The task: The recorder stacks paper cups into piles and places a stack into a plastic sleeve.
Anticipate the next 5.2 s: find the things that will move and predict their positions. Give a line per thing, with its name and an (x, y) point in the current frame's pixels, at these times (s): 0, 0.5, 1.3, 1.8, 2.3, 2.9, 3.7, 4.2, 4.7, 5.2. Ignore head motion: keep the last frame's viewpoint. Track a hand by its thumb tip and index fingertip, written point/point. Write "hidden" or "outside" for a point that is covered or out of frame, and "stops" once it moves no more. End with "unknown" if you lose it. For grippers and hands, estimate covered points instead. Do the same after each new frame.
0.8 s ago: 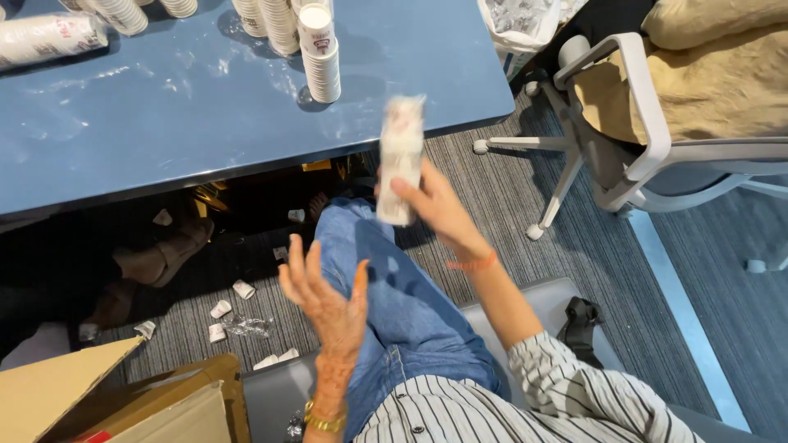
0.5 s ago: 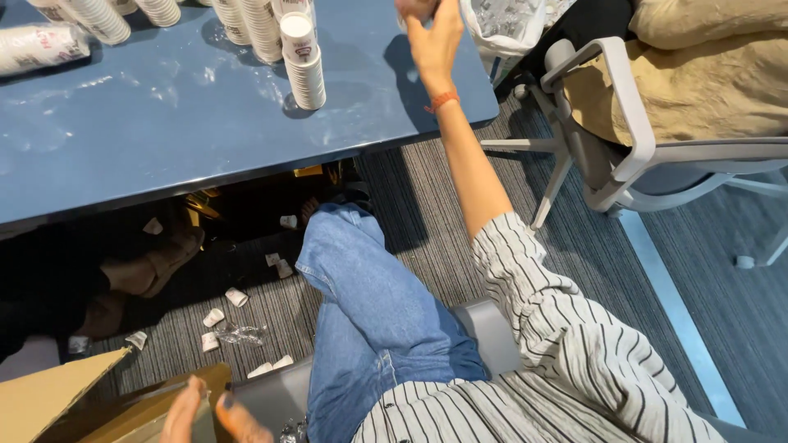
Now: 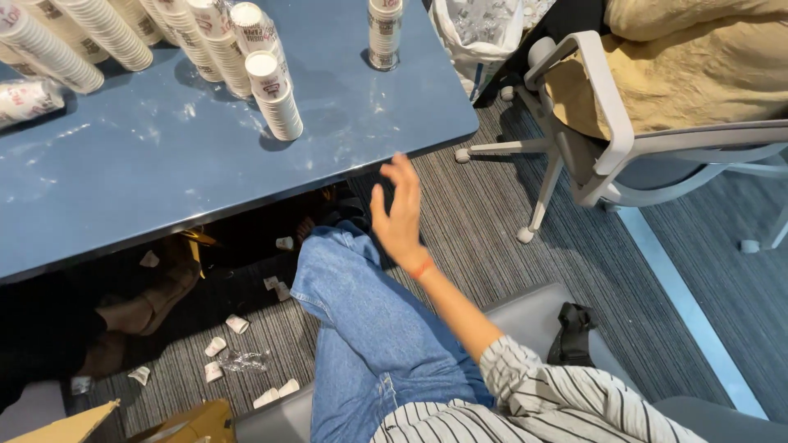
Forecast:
stack of white paper cups: (275, 98) (275, 98) (275, 98) (275, 98) (275, 98) (275, 98) (275, 93) (213, 201) (225, 304) (278, 300)
clear plastic sleeve: hidden (266, 442) (201, 259) (192, 178) (239, 70) (235, 34) (271, 81) (202, 185) (225, 305) (277, 301)
right hand: (376, 188)/(386, 168) (330, 288)/(326, 270) (283, 302)/(264, 236) (290, 228)/(280, 213) (285, 115)/(264, 88) (280, 37)/(272, 30) (315, 125)/(307, 114) (269, 248)/(272, 227) (228, 269)/(228, 252) (252, 257)/(244, 240)

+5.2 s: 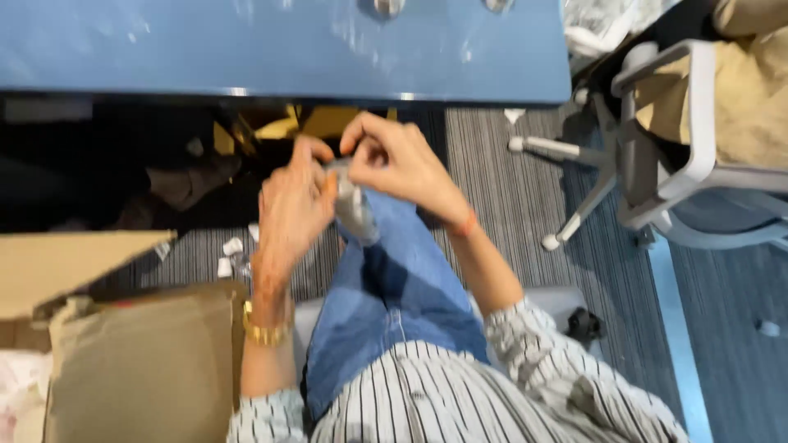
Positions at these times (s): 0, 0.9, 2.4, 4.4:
stack of white paper cups: (353, 207) hidden (473, 138) (516, 24)
clear plastic sleeve: (353, 207) (361, 202) (474, 139) (520, 20)
left hand: (331, 181)/(319, 160) (368, 207)/(361, 189) (378, 189)/(394, 180) (270, 71)/(239, 59)
right hand: (349, 157)/(347, 140) (367, 196)/(369, 185) (463, 151)/(515, 125) outside

